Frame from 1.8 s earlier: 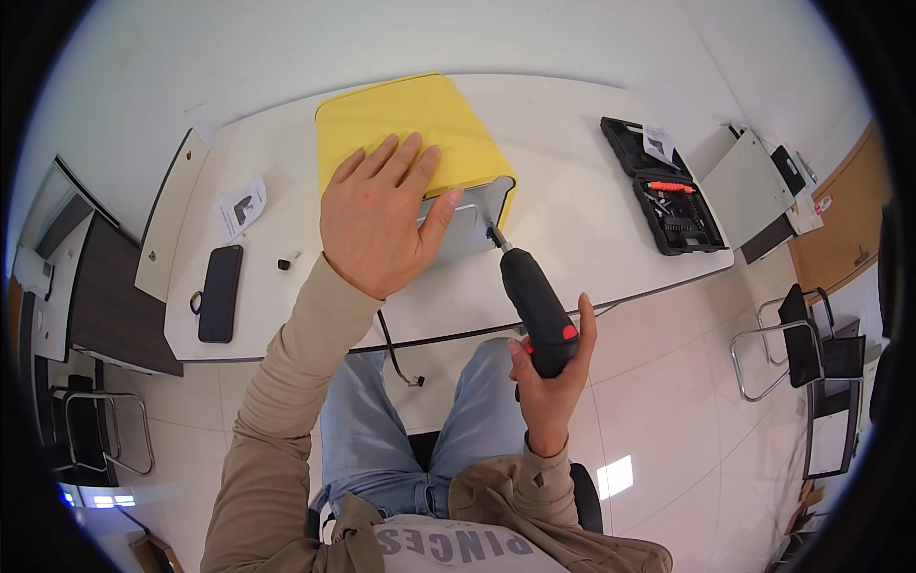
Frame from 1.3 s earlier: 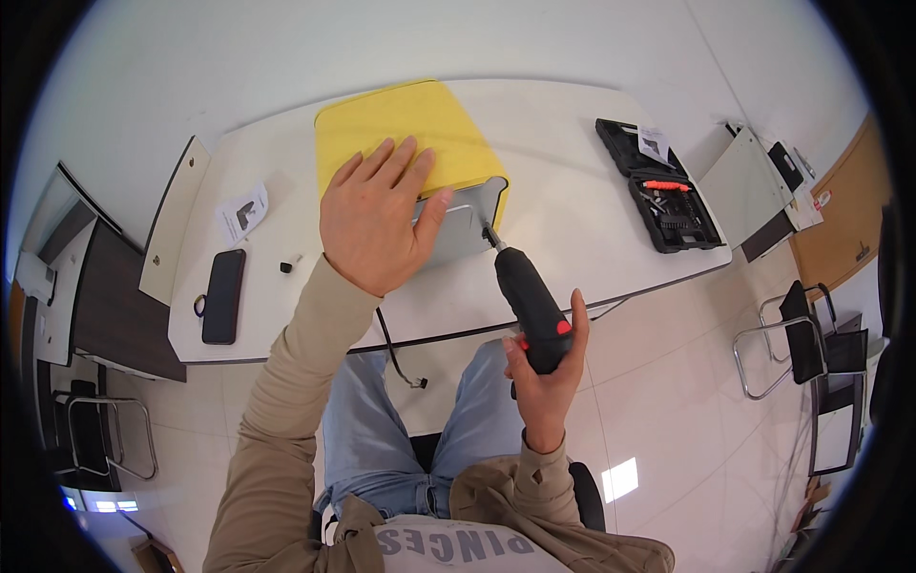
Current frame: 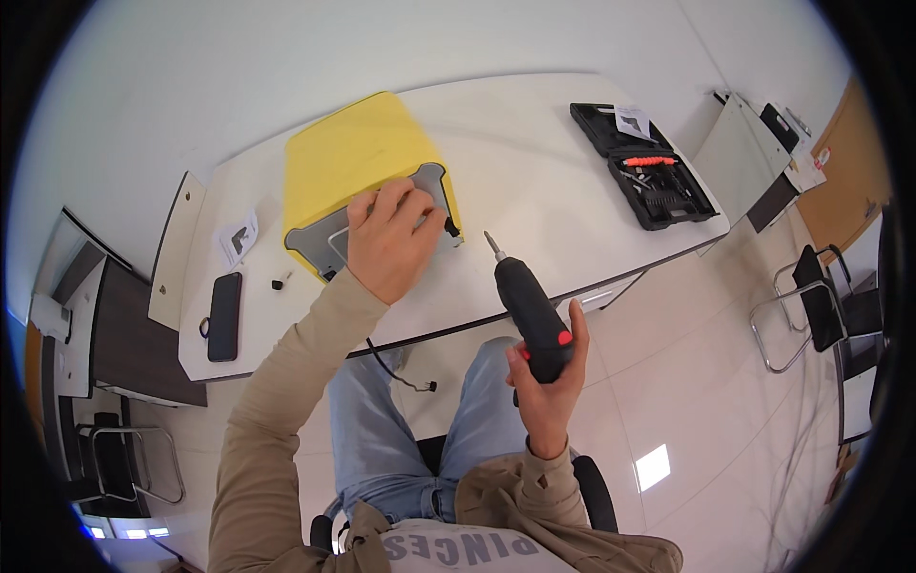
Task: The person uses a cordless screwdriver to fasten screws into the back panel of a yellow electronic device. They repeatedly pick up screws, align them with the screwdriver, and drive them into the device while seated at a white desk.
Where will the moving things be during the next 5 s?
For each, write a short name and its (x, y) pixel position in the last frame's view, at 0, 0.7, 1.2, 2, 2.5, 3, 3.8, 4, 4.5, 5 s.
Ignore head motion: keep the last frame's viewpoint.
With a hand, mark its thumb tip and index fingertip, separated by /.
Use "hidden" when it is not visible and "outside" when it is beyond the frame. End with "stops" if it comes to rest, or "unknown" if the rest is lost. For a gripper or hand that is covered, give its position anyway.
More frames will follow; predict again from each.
black and red cordless screwdriver: (532, 315) (541, 325) (537, 327) (511, 345) (496, 355) (475, 367) (425, 400) stops
small metal screw: hidden hidden hidden hidden (377, 356) (358, 351) (347, 334) stops
left hand: (428, 224)/(436, 219) (426, 220)/(432, 216) (409, 250)/(413, 246) (403, 321)/(405, 315) (370, 360)/(369, 354) (349, 359)/(352, 347) (330, 337)/(338, 325) (333, 336)/(340, 329) (329, 336)/(340, 335) (328, 329)/(343, 333)
right hand: (509, 352)/(572, 301) (519, 362)/(579, 314) (515, 367)/(573, 317) (492, 383)/(548, 329) (480, 396)/(531, 341) (460, 409)/(512, 351) (422, 443)/(464, 374) stops

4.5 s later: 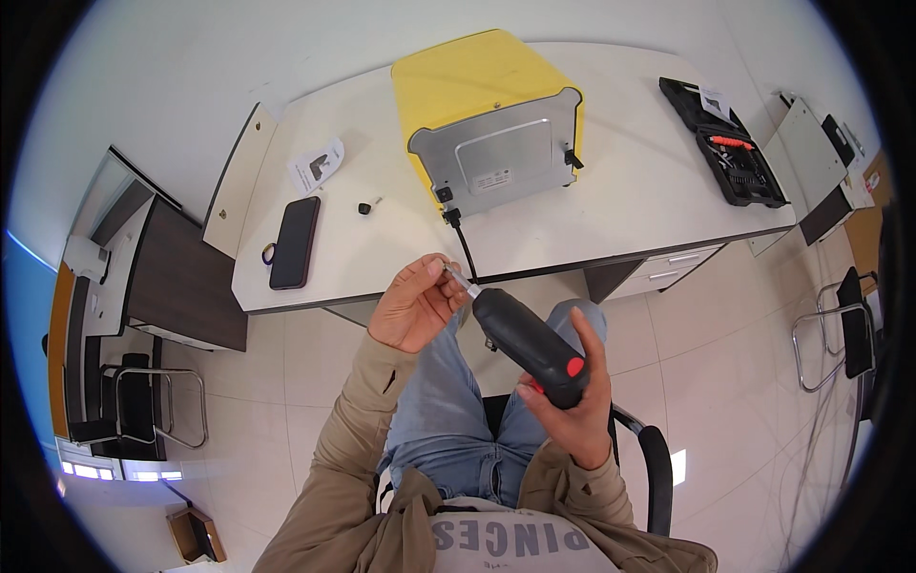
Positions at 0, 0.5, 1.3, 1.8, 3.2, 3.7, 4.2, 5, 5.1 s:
black and red cordless screwdriver: (528, 341) (524, 339) (510, 280) (512, 274) (494, 264) (499, 258) (503, 265) stops
small metal screw: (447, 268) (446, 261) (453, 192) (453, 190) (442, 184) (440, 182) (446, 184) stops
left hand: (426, 263)/(439, 262) (426, 255)/(442, 261) (444, 202)/(459, 192) (445, 199)/(460, 190) (400, 95)/(438, 80) stops
right hand: (517, 394)/(570, 313) (513, 388)/(568, 313) (499, 329)/(557, 258) (502, 322)/(561, 249) (498, 317)/(537, 231) (494, 312)/(540, 220) (488, 320)/(547, 239) (495, 312)/(541, 239) (494, 313)/(540, 241)

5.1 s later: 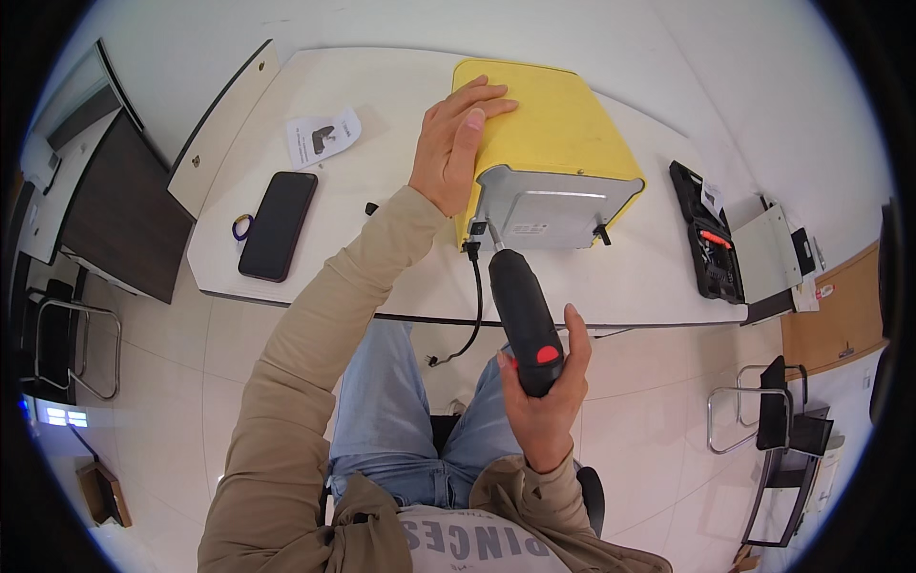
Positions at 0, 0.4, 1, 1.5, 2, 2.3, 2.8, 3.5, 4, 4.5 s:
black and red cordless screwdriver: (525, 317) (523, 317) (524, 318) (535, 323) (555, 343) (560, 348) (561, 348) (570, 360) (581, 369) (586, 363)
left hand: (474, 115)/(512, 108) (473, 114)/(511, 107) (475, 116)/(510, 108) (460, 210)/(459, 191) (471, 223)/(476, 221) (470, 222)/(473, 219) (468, 226)/(465, 208) (363, 234)/(364, 214) (379, 201)/(383, 199) (376, 203)/(381, 199)
right hand: (498, 359)/(569, 308) (500, 359)/(561, 311) (499, 356)/(570, 307) (509, 363)/(580, 315) (527, 380)/(594, 339) (531, 382)/(598, 343) (532, 383)/(598, 344) (549, 392)/(600, 356) (557, 401)/(608, 365) (565, 394)/(614, 363)

